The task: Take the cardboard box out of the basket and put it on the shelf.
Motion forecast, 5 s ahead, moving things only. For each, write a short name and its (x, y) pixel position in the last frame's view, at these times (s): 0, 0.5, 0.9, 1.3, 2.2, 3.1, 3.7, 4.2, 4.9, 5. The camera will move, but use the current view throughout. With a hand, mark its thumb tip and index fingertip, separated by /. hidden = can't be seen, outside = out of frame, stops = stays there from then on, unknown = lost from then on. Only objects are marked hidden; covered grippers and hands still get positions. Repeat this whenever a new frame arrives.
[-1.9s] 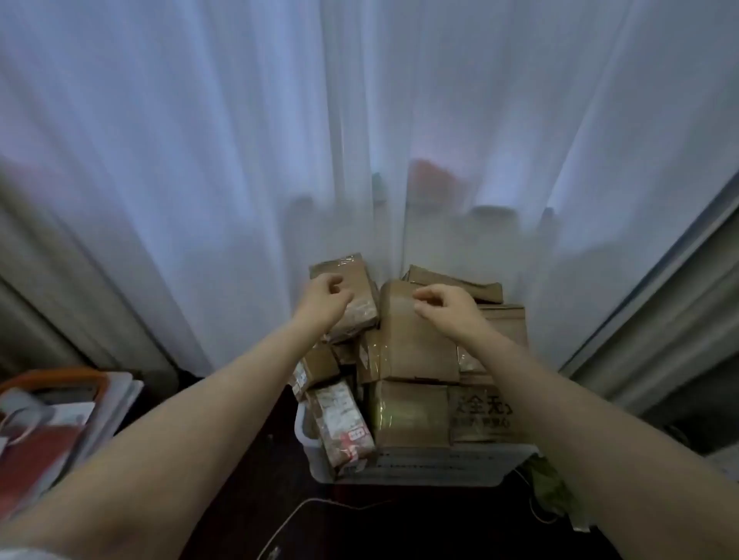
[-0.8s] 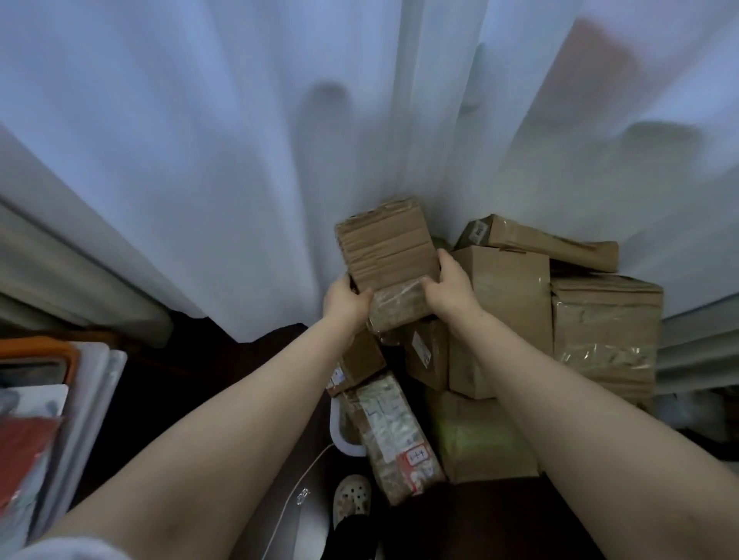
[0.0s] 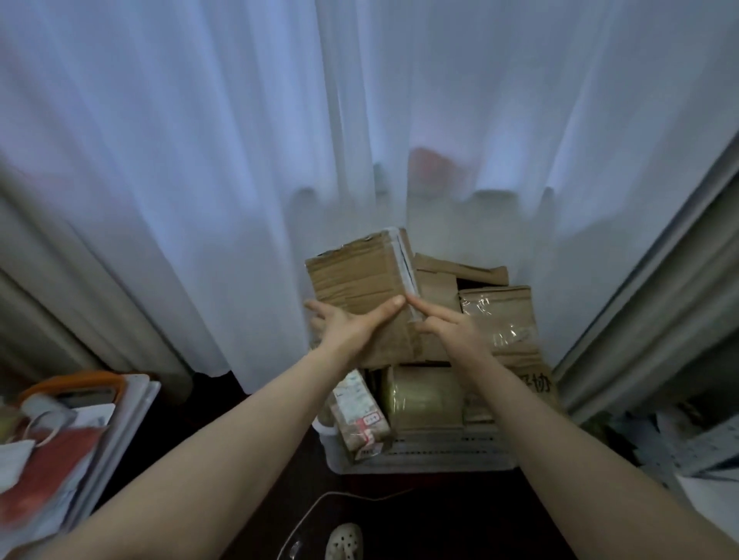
cardboard box labeled 3-1-7: (365, 296) (426, 316) (443, 290) (420, 263) (444, 270) hidden hidden hidden hidden hidden
left hand: (404, 296)/(304, 297) (461, 331)/(369, 295) (412, 304)/(409, 281) (456, 301)/(391, 282) (408, 300)/(403, 284) outside unknown
right hand: (414, 329)/(403, 294) (477, 364)/(474, 355) (448, 352)/(467, 324) (410, 351)/(440, 301) (486, 316)/(494, 290) unknown

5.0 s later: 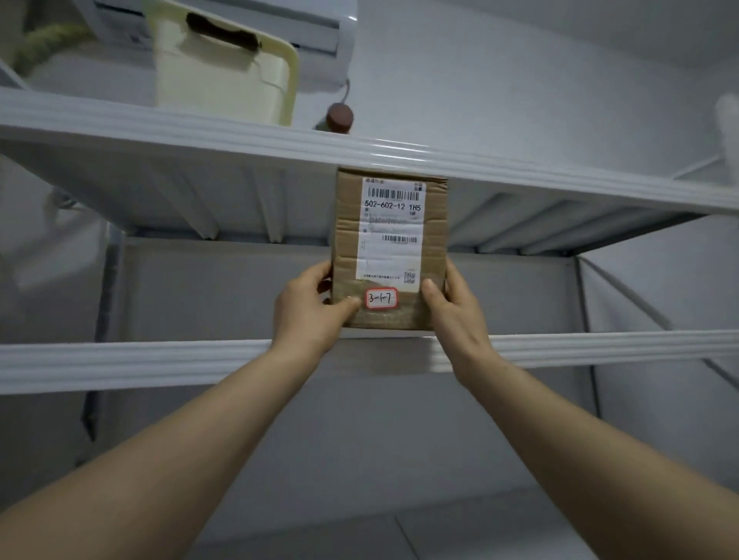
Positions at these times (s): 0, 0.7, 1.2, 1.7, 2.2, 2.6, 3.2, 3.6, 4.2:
cardboard box labeled 3-1-7: (389, 249) (660, 260) (662, 282) (688, 281) (673, 281) (728, 283) hidden hidden hidden
left hand: (359, 304)/(347, 265) (629, 295)/(606, 275) (632, 309)/(613, 298) (662, 312)/(634, 312) (637, 314)/(622, 318) (656, 315)/(625, 287) outside unknown
right hand: (424, 282)/(421, 252) (687, 284)/(676, 277) (675, 297)/(663, 291) (675, 308)/(659, 311) (660, 310)/(653, 319) (728, 318)/(693, 292) outside unknown

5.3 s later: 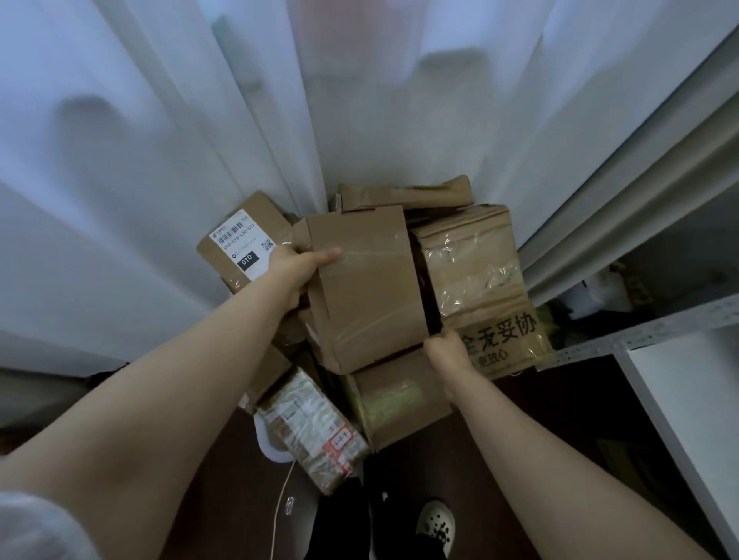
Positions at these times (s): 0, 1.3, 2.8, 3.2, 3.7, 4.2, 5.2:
flat cardboard box labeled 3-1-6: (364, 286) (545, 209) hidden hidden hidden hidden hidden
left hand: (344, 252)/(323, 251) (520, 222)/(445, 206) outside unknown
right hand: (429, 349)/(436, 330) (577, 334)/(603, 228) outside unknown

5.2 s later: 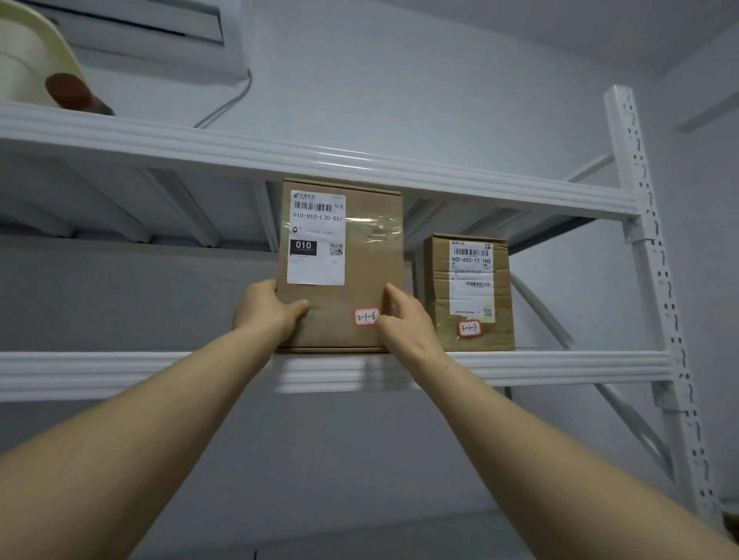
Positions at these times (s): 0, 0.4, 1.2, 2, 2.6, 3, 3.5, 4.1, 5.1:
flat cardboard box labeled 3-1-6: (341, 266) (345, 271) (371, 273) (382, 274) stops
left hand: (306, 302)/(299, 294) (324, 319)/(298, 303) (351, 327)/(323, 305) (292, 319)/(262, 272) unknown
right hand: (375, 327)/(368, 297) (388, 329)/(381, 303) (404, 334)/(400, 319) (331, 342)/(326, 312) unknown

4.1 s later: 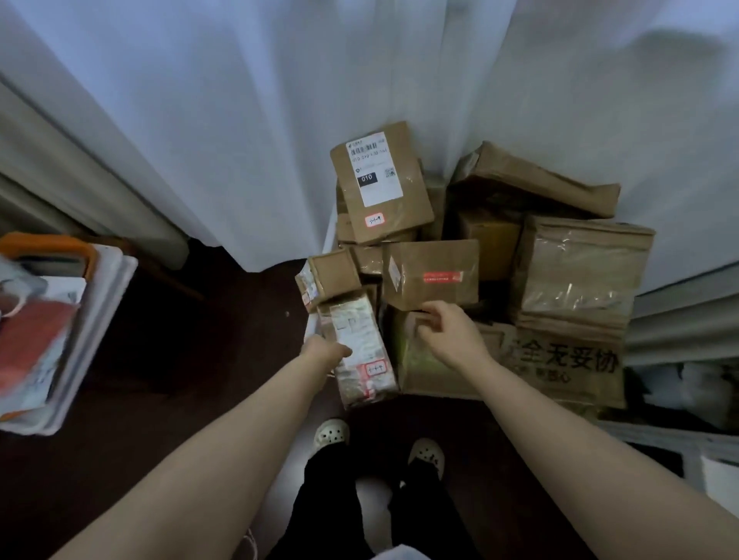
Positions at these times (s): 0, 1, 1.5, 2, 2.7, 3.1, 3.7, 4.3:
small tape-wrapped box labeled 3-1-4: (357, 350) (355, 389) (416, 361) (659, 356) hidden hidden hidden hidden
left hand: (351, 353)/(330, 349) (351, 429)/(357, 435) (403, 461)/(408, 425) (635, 479)/(625, 425) unknown
right hand: (420, 324)/(421, 302) (405, 390)/(415, 367) (450, 432)/(448, 389) outside unknown

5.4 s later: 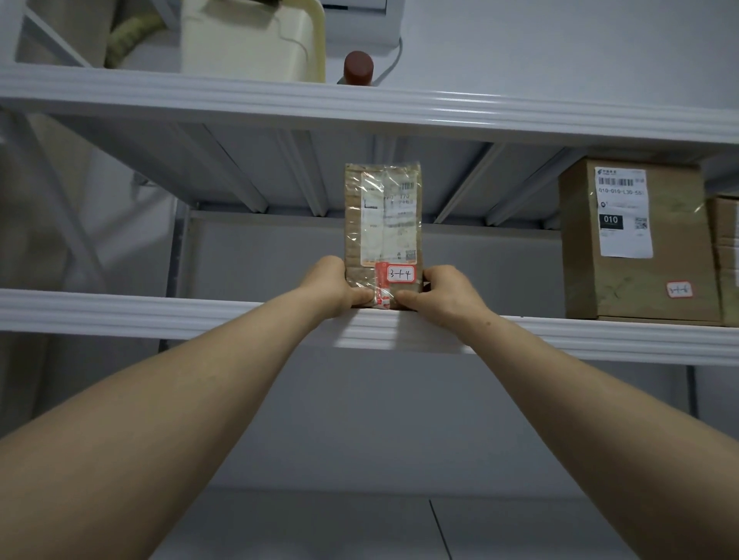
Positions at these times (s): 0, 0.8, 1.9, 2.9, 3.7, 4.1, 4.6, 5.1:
right hand: (395, 293)/(401, 296) (389, 283)/(409, 281) unknown

